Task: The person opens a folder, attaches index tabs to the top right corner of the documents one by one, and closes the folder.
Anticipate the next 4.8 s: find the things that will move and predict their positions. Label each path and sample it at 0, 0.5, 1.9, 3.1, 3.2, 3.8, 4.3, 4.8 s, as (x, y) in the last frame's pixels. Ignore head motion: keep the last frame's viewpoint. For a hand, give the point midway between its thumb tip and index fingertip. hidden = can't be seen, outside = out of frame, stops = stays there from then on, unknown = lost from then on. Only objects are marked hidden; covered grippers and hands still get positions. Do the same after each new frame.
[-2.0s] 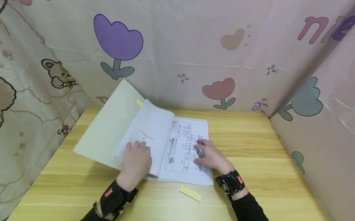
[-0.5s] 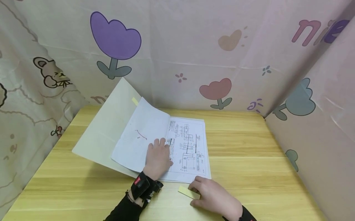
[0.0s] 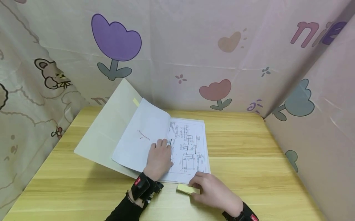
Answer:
yellow sticky tab pad: (188, 190) (189, 158) (178, 140) (178, 141) (179, 141) (180, 144) (183, 149) (184, 154)
yellow index tab: hidden hidden hidden hidden hidden (185, 141) (191, 138) (194, 139)
left hand: (166, 159) (171, 147) (172, 134) (174, 136) (174, 136) (177, 138) (181, 143) (184, 147)
right hand: (188, 194) (188, 164) (176, 150) (178, 151) (179, 151) (186, 143) (193, 139) (198, 136)

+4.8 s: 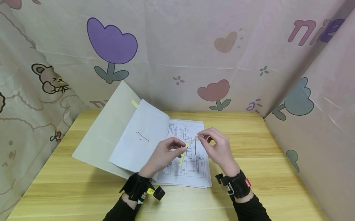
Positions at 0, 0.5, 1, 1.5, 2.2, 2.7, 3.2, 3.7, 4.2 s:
yellow sticky tab pad: (183, 155) (183, 156) (191, 171) (192, 192) (190, 195) stops
yellow index tab: (192, 141) (201, 130) (211, 128) (211, 130) (209, 130) (210, 127) (209, 128) (205, 130) (204, 130)
left hand: (183, 149) (183, 149) (185, 165) (186, 190) (180, 197) (188, 151) (187, 136) (191, 139) (192, 139)
right hand: (196, 137) (203, 130) (211, 133) (209, 137) (208, 133) (208, 129) (204, 129) (202, 131) (202, 132)

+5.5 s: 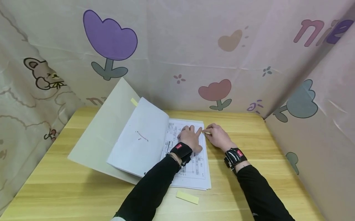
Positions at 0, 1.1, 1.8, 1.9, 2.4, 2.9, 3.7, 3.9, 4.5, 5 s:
yellow index tab: (205, 132) (204, 132) (202, 131) (202, 131) (204, 130) (204, 130) (204, 130) (204, 130) (205, 131) (201, 126)
printed diagram page: (192, 158) (192, 158) (192, 158) (192, 158) (192, 158) (192, 158) (192, 158) (185, 158) (186, 157) (187, 152)
left hand: (199, 137) (198, 137) (195, 138) (196, 137) (193, 140) (184, 139) (177, 184) (176, 184) (173, 181) (176, 171)
right hand: (201, 134) (202, 135) (200, 135) (201, 135) (212, 132) (204, 144) (201, 163) (201, 164) (201, 160) (200, 152)

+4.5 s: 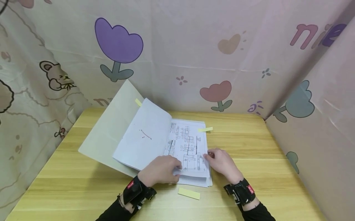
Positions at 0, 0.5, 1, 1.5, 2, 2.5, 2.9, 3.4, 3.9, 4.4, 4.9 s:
yellow sticky tab pad: (189, 193) (189, 193) (189, 193) (189, 193) (189, 193) (189, 193) (189, 193) (188, 193) (190, 193) (187, 161) (183, 137)
yellow index tab: (206, 130) (202, 125) (192, 110) (149, 99) (147, 102) (144, 105) (140, 103) stops
printed diagram page: (187, 147) (188, 142) (180, 137) (162, 133) (155, 135) (148, 132) (148, 134) (147, 136) (146, 138) (144, 138) (146, 134)
left hand: (175, 177) (178, 167) (162, 153) (143, 147) (143, 148) (147, 149) (155, 152) (156, 155) (161, 154) (161, 155) (172, 140)
right hand: (202, 158) (202, 150) (194, 150) (190, 161) (191, 162) (190, 163) (189, 173) (185, 197) (187, 198) (184, 166) (181, 144)

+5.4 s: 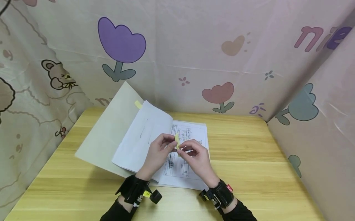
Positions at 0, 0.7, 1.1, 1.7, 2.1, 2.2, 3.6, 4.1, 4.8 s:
yellow sticky tab pad: (177, 143) (177, 147) (177, 147) (178, 149) (178, 151) (179, 152) (183, 166) (195, 192) (193, 196)
yellow index tab: (139, 105) (139, 105) (139, 105) (139, 105) (139, 105) (139, 105) (139, 105) (139, 105) (163, 99)
yellow index tab: hidden hidden hidden (180, 149) (183, 147) (184, 145) (203, 136) (209, 129) (208, 130)
printed diagram page: (144, 138) (144, 138) (144, 138) (144, 138) (144, 138) (144, 138) (144, 138) (144, 138) (157, 137)
left hand: (172, 142) (171, 142) (171, 143) (173, 144) (174, 146) (175, 147) (185, 158) (191, 190) (170, 169)
right hand: (175, 150) (175, 159) (176, 158) (179, 156) (183, 150) (185, 149) (203, 137) (208, 134) (202, 132)

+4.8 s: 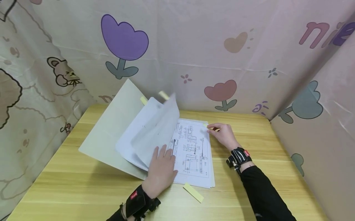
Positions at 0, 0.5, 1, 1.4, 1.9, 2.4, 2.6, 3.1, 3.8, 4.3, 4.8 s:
yellow index tab: (164, 96) (143, 102) stops
printed diagram page: (158, 133) (148, 136) (152, 122) (152, 122) (152, 122) (152, 122) (152, 122) (152, 122) (152, 122) (152, 122) (158, 133)
left hand: (172, 166) (165, 152) (175, 134) (193, 136) (201, 136) (200, 137) (198, 137) (200, 136) (199, 136) (196, 137) (181, 137)
right hand: (204, 130) (204, 132) (205, 134) (205, 134) (206, 135) (206, 135) (206, 135) (206, 135) (204, 136) (211, 136) (213, 137)

